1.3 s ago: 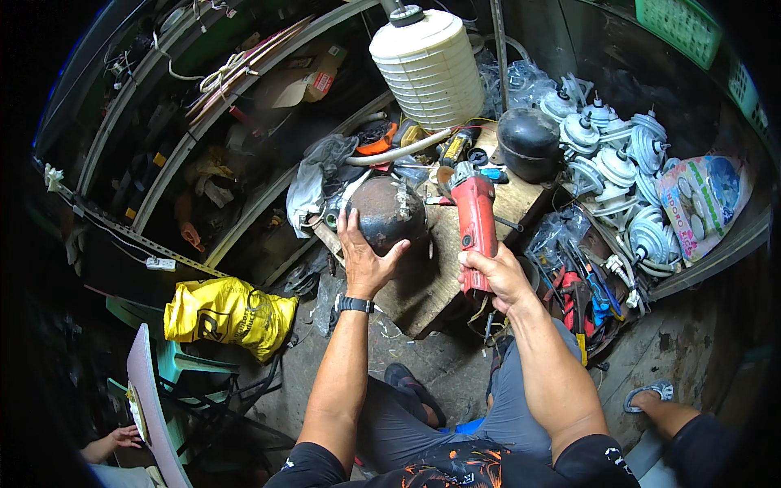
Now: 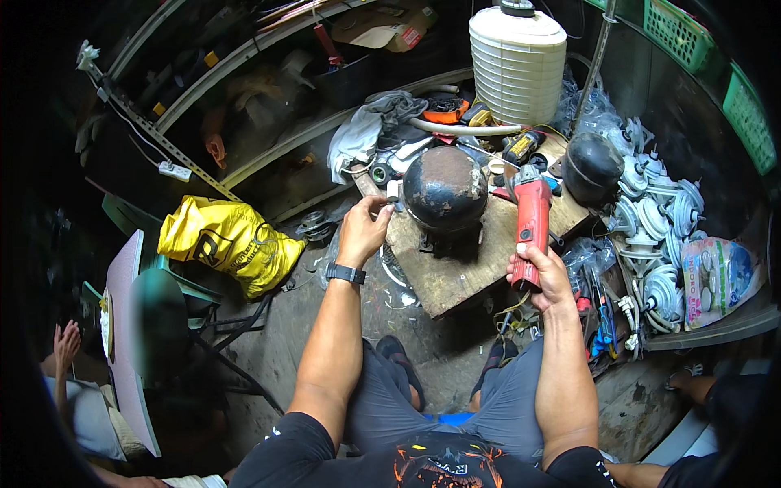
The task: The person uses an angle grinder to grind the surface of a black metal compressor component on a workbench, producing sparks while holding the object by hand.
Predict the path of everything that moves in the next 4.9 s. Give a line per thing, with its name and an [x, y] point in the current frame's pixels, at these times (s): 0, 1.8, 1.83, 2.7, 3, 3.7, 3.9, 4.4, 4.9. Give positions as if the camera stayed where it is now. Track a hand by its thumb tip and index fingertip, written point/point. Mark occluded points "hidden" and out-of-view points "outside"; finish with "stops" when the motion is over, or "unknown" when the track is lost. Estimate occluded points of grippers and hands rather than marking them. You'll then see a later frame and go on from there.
red angle grinder: [531, 227] [533, 220] [535, 220] [538, 201] [552, 207] [537, 220] [533, 226] [528, 220] [516, 202]
left hand: [391, 207]/[383, 202] [530, 287]/[515, 266] [532, 286]/[516, 262] [536, 265]/[534, 238] [545, 269]/[540, 242] [519, 294]/[512, 271] [512, 293]/[506, 279] [497, 282]/[504, 273] [491, 277]/[496, 274]
right hand: [520, 245]/[521, 242] [531, 236]/[530, 238] [532, 237]/[531, 238] [541, 225]/[534, 215] [552, 239]/[541, 218] [524, 234]/[522, 227] [517, 235]/[520, 231] [510, 235]/[518, 224] [495, 234]/[512, 215]

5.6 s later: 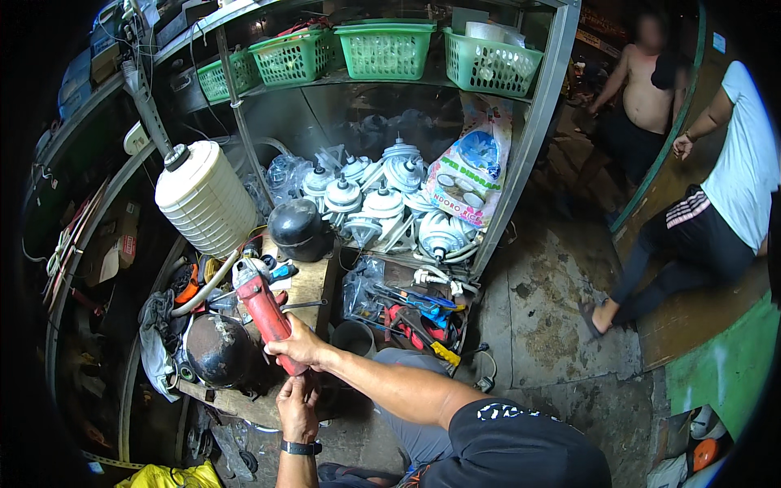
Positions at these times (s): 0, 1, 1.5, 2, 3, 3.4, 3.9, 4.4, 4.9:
red angle grinder: [266, 315] [278, 319] [279, 322] [276, 323] [269, 323] [274, 314] [250, 329] [266, 299] [260, 291]
left hand: [296, 375]/[303, 373] [307, 373]/[315, 369] [307, 375]/[316, 371] [307, 379]/[317, 374] [303, 379]/[280, 350] [306, 378]/[278, 350] [297, 381]/[273, 359] [302, 355]/[283, 336] [305, 356]/[290, 343]
right hand: [266, 347]/[271, 325] [273, 344]/[279, 332] [273, 347]/[281, 331] [271, 352]/[283, 333] [276, 356]/[285, 325] [277, 345]/[280, 326] [266, 359]/[261, 333] [288, 321]/[285, 313] [296, 307]/[295, 312]

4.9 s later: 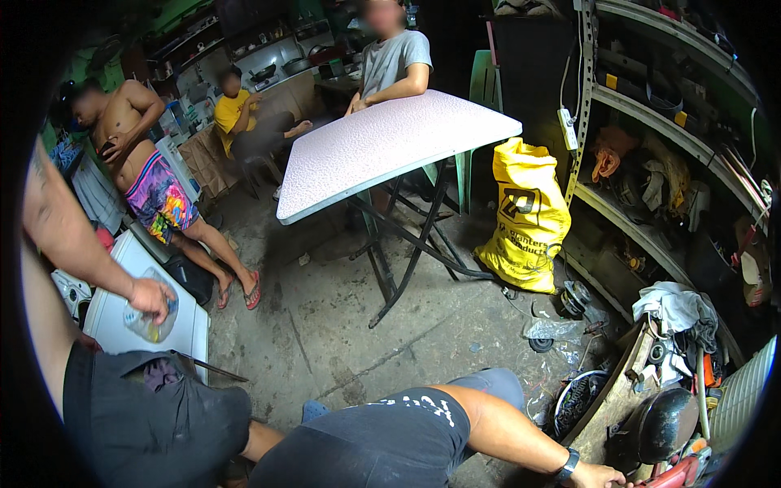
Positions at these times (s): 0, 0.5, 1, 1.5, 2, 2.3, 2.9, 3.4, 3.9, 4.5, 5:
red angle grinder: [675, 475] [665, 483] outside [660, 484] [654, 484] [661, 481] hidden hidden [669, 473] [656, 478] outside
left hand: outside outside outside outside outside outside outside outside outside outside/[629, 485] outside
right hand: outside outside/[638, 487] outside [646, 479]/[638, 478] [646, 484]/[636, 484] [647, 487]/[639, 485] [649, 464]/[643, 462] [648, 464]/[642, 461] [645, 471]/[641, 466] [629, 480]/[634, 470] outside

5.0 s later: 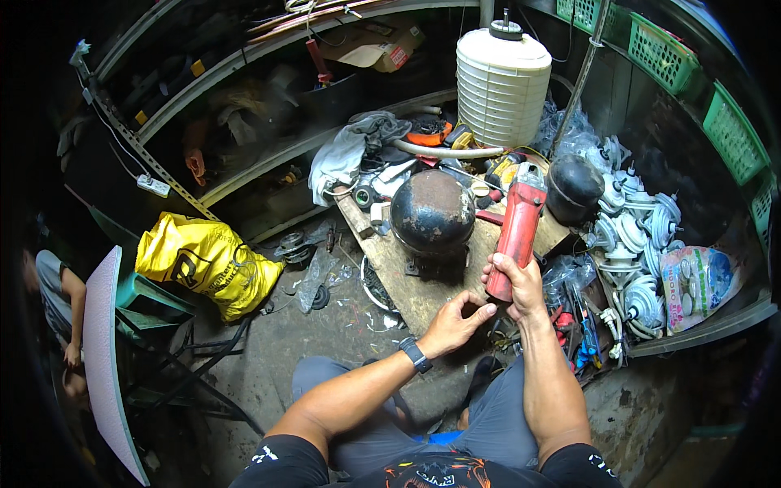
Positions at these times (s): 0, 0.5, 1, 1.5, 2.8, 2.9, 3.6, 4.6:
red angle grinder: [517, 234] [511, 238] [508, 238] [514, 236] [499, 230] [499, 230] [526, 230] [502, 233]
left hand: [493, 305]/[487, 306] [488, 312]/[492, 307] [441, 247]/[430, 180] [448, 241]/[431, 175] [495, 296]/[496, 300] [497, 297]/[500, 301] [519, 292]/[525, 299] [449, 239]/[430, 173]
right hand: [497, 256]/[503, 246] [490, 260]/[495, 253] [489, 261]/[489, 255] [497, 262]/[497, 256] [484, 257]/[485, 245] [488, 259]/[490, 246] [515, 254]/[514, 245] [492, 261]/[493, 251]

